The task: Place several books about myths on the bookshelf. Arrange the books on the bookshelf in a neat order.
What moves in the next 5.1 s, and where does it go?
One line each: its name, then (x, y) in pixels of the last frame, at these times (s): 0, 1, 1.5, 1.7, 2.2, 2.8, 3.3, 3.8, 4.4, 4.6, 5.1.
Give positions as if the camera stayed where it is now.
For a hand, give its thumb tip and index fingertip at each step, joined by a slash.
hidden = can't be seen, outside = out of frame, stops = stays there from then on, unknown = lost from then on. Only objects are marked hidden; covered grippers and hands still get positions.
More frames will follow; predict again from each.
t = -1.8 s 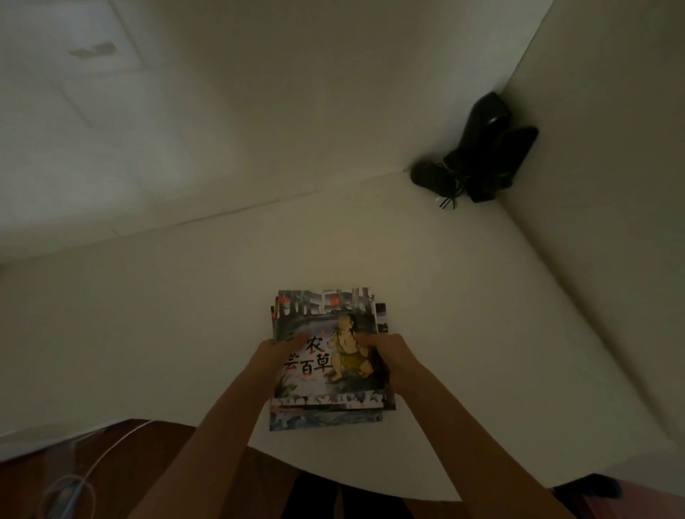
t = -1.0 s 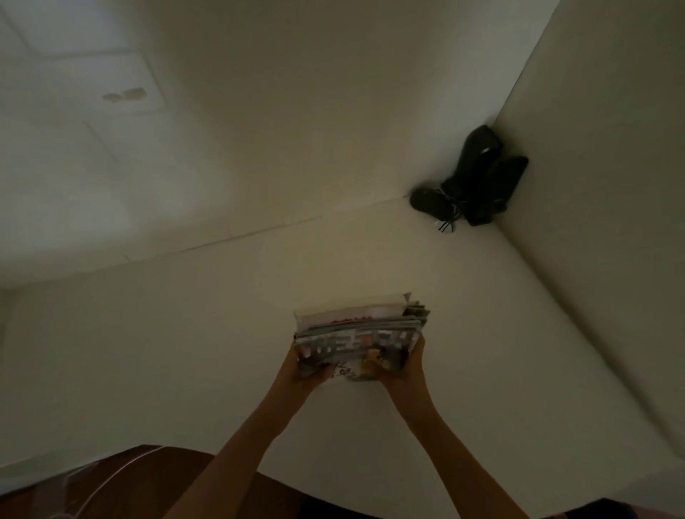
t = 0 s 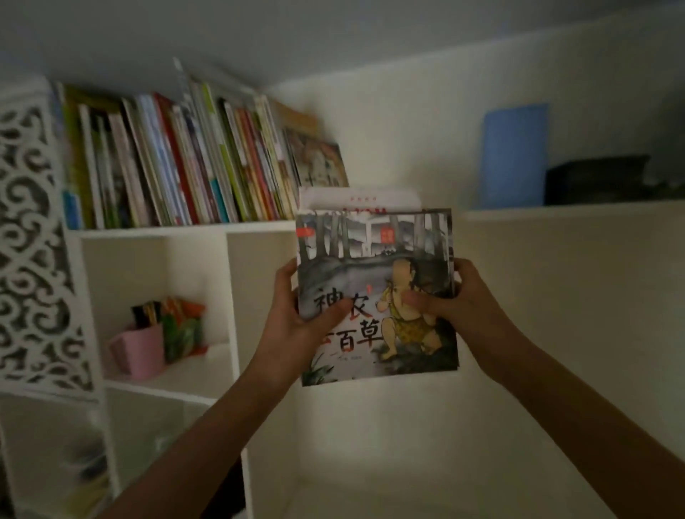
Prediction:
stack of thin myth picture books: (377, 296) (308, 177) (303, 175) (302, 175) (304, 179) (304, 179) (304, 179) (304, 179) (303, 172) (294, 170) (329, 166)
white book with red deer: (359, 199) (301, 170) (300, 169) (300, 170) (307, 171) (308, 173) (300, 163) (259, 154) (181, 149) (192, 161) (207, 157)
pair of cream-yellow books: (280, 155) (280, 155) (280, 155) (280, 155) (280, 155) (280, 155) (280, 155) (280, 155) (280, 155) (279, 166) (305, 158)
left hand: (347, 302)/(315, 260) (299, 199)/(277, 148) (288, 188)/(274, 146) (272, 179)/(272, 146) (301, 192)/(303, 174) (266, 182)/(278, 168) (275, 147)/(270, 140) (267, 147)/(269, 150) (189, 144)/(192, 138) (196, 157)/(203, 159) (216, 149)/(226, 138)
right hand: (403, 295)/(423, 259) (294, 193)/(307, 164) (287, 186)/(299, 151) (289, 186)/(301, 151) (308, 181)/(313, 152) (274, 112)/(296, 121) (277, 89)/(282, 87) (312, 123)/(321, 130) (278, 193)/(318, 152) (272, 195)/(309, 142) (310, 185)/(333, 145)

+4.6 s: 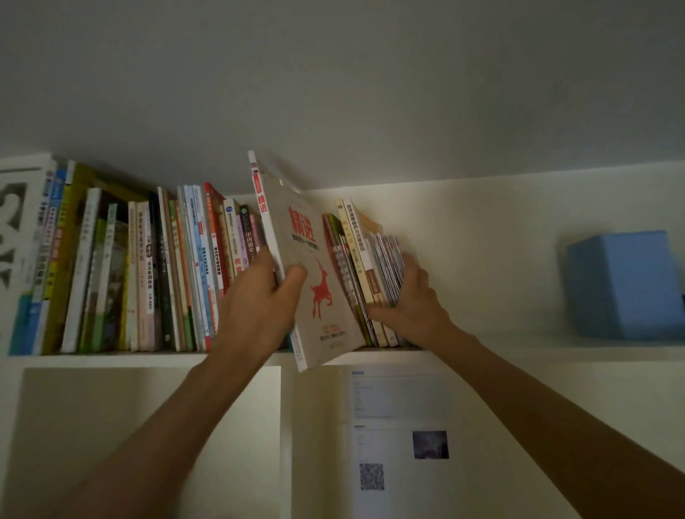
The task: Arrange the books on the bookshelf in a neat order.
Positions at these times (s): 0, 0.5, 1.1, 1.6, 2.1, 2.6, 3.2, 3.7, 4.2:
stack of thin myth picture books: (391, 278) (431, 275) (443, 272) (439, 269) (436, 272) (418, 275) (402, 271) (453, 325) (453, 325)
white book with red deer: (307, 268) (349, 266) (393, 276) (374, 282) stops
thin picture books with brown illustrated cover: hidden hidden hidden hidden hidden (345, 275) (335, 264) (460, 215) (444, 291)
pair of cream-yellow books: (366, 273) (402, 265) (418, 266) (412, 268) (412, 268) (398, 272) (394, 271) (393, 224) (393, 224)
left hand: (296, 261)/(296, 263) (339, 253)/(337, 239) (399, 259)/(379, 252) (369, 247)/(337, 212) (353, 236)/(342, 226) (334, 222)/(332, 221) (330, 230)/(339, 224) (456, 186)/(454, 184) (454, 247)/(415, 252)
right hand: (356, 309)/(400, 247) (401, 297)/(428, 251) (414, 290)/(439, 246) (409, 291)/(434, 247) (407, 293)/(432, 247) (388, 294)/(415, 248) (379, 288)/(407, 253) (488, 253)/(466, 269) (469, 291)/(452, 294)

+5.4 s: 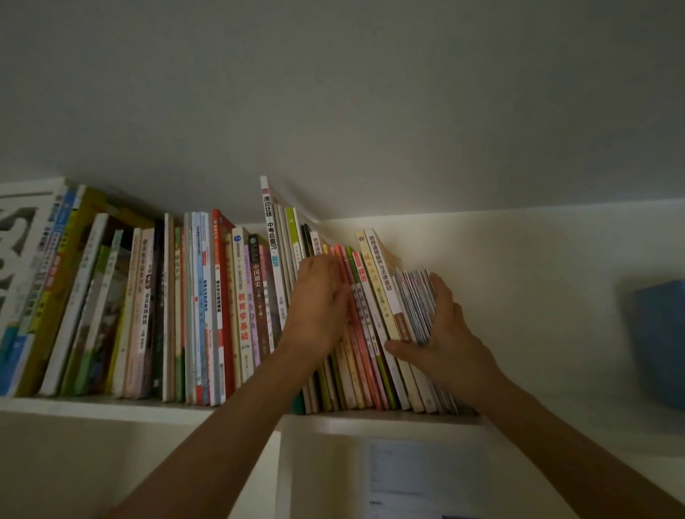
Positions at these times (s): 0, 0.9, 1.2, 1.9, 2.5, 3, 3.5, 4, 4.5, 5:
stack of thin myth picture books: (422, 319) (447, 314) (447, 313) (451, 317) (423, 335) (463, 328) (445, 337) (439, 329) (502, 325) (505, 330)
white book with red deer: (381, 330) (381, 330) (395, 322) (391, 325) (358, 309) (365, 307) (341, 309) (336, 311) (410, 291) (403, 312)
bunch of orange, pink and green books: (358, 330) (358, 330) (366, 316) (347, 305) (282, 281) (292, 274) (278, 285) (278, 290) (384, 271) (384, 296)
pair of cream-yellow books: (396, 319) (431, 316) (435, 318) (449, 317) (448, 374) stops
left hand: (341, 279)/(347, 261) (389, 256)/(360, 239) (403, 312)/(348, 254) (390, 319)/(351, 299) (346, 304)/(294, 278) (355, 300)/(301, 271) (334, 305)/(283, 280) (337, 315)/(284, 287) (432, 278)/(383, 265) (422, 301)/(370, 292)
right hand: (381, 341)/(431, 268) (408, 336)/(458, 267) (410, 334)/(458, 267) (411, 335)/(457, 269) (398, 342)/(423, 287) (443, 325)/(468, 262) (405, 373)/(398, 303) (423, 355)/(409, 292) (476, 328)/(484, 273) (501, 328)/(498, 273)

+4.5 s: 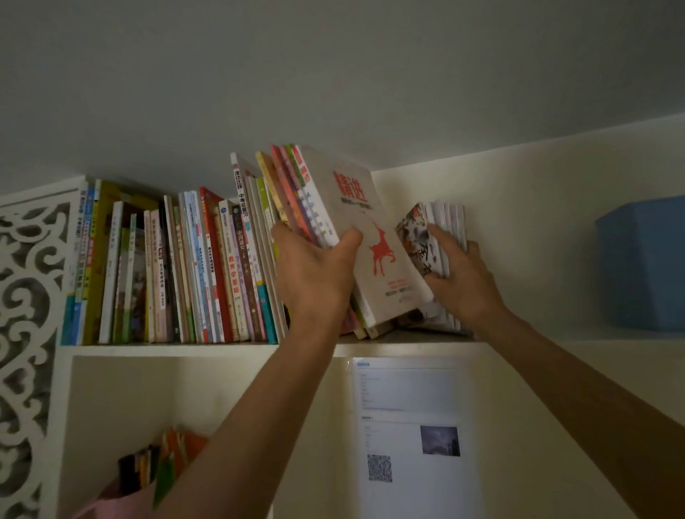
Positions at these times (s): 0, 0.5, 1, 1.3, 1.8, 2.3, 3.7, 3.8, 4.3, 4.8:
stack of thin myth picture books: (437, 262) (444, 267) (443, 263) (452, 261) (470, 235) (399, 263) (364, 286) stops
white book with red deer: (364, 241) (375, 261) (386, 244) (387, 248) (383, 252) (379, 276) stops
bunch of orange, pink and green books: (303, 225) (329, 246) (360, 235) (363, 240) (361, 245) (368, 272) (334, 274) stops
pair of cream-yellow books: (366, 333) (366, 333) (366, 333) (366, 333) (366, 333) (317, 254) (305, 269) stops
left hand: (353, 227)/(311, 220) (366, 248)/(323, 245) (400, 254)/(341, 233) (399, 257)/(345, 237) (394, 265)/(343, 242) (375, 269)/(325, 254) (311, 249)/(300, 218) (319, 252)/(302, 211) (328, 260)/(292, 208) (333, 301)/(299, 240)
right hand: (425, 268)/(431, 218) (450, 266)/(448, 217) (450, 263)/(453, 212) (454, 258)/(466, 205) (472, 242)/(496, 186) (394, 272)/(420, 210) (309, 219)/(309, 194) (309, 221)/(306, 202) (359, 190)/(371, 167) (358, 309)/(374, 262)

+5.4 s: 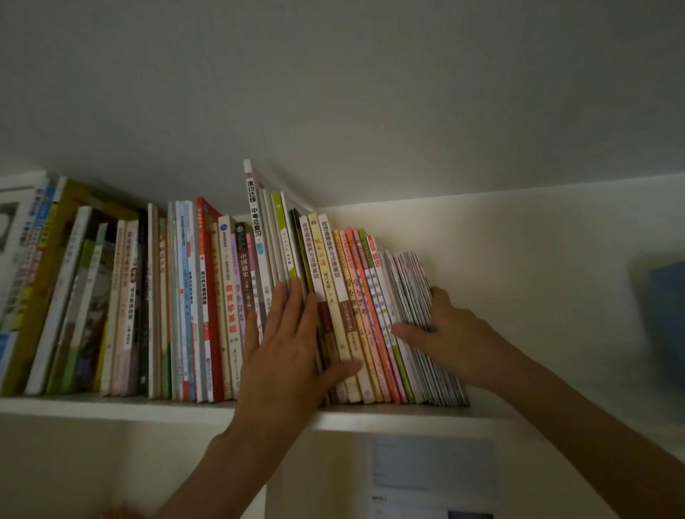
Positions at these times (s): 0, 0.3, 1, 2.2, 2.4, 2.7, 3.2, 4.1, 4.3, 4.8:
tall white and teal workbook: (263, 273) (263, 273) (267, 282) outside outside outside outside outside outside outside
left hand: (361, 358)/(307, 272) (310, 326)/(274, 258) (265, 263)/(280, 298) outside outside outside outside outside outside outside
right hand: (389, 321)/(413, 291) (381, 260)/(396, 222) (306, 256)/(312, 257) (156, 324)/(163, 290) (59, 326)/(70, 309) (61, 338)/(45, 302) outside/(25, 305) (6, 323)/(35, 298) (9, 321)/(42, 298) (4, 319)/(32, 295)

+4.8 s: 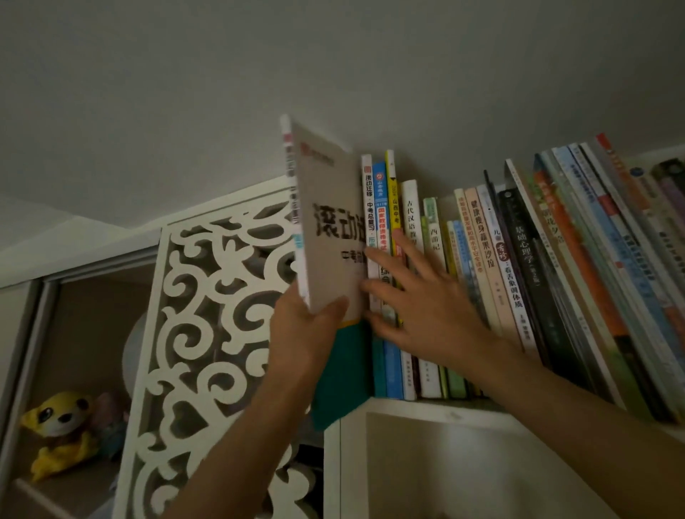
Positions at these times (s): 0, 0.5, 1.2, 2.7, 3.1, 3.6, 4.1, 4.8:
tall white and teal workbook: (332, 268) (337, 267) (357, 272) (359, 249) hidden hidden hidden hidden
blue and gray exam textbook: (385, 273) (385, 273) (385, 273) (383, 272) (371, 259) (352, 255) (358, 252) (426, 228)
left hand: (341, 292)/(321, 264) (343, 296)/(322, 265) (352, 273)/(338, 249) (394, 285)/(371, 267) (378, 281)/(361, 253) (338, 282)/(328, 255) (323, 274)/(312, 250) (337, 246)/(332, 213)
right hand: (367, 311)/(367, 286) (356, 299)/(366, 240) (387, 277)/(396, 232) (397, 274)/(398, 235) (410, 284)/(428, 226) (404, 291)/(405, 236) (430, 283)/(416, 234) (420, 291)/(406, 279)

